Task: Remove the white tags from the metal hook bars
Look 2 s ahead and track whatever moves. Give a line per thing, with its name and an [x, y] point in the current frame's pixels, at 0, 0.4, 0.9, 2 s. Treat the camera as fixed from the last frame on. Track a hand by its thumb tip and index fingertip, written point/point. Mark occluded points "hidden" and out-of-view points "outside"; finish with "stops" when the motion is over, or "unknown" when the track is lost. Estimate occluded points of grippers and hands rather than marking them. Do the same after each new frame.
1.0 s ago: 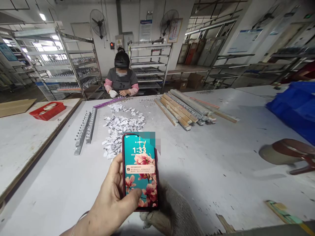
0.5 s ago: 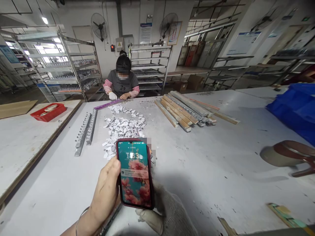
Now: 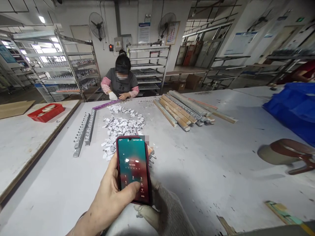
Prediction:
left hand: [142, 177]/[127, 148] [145, 178]/[124, 145] [136, 174]/[126, 146] [134, 171]/[127, 146]

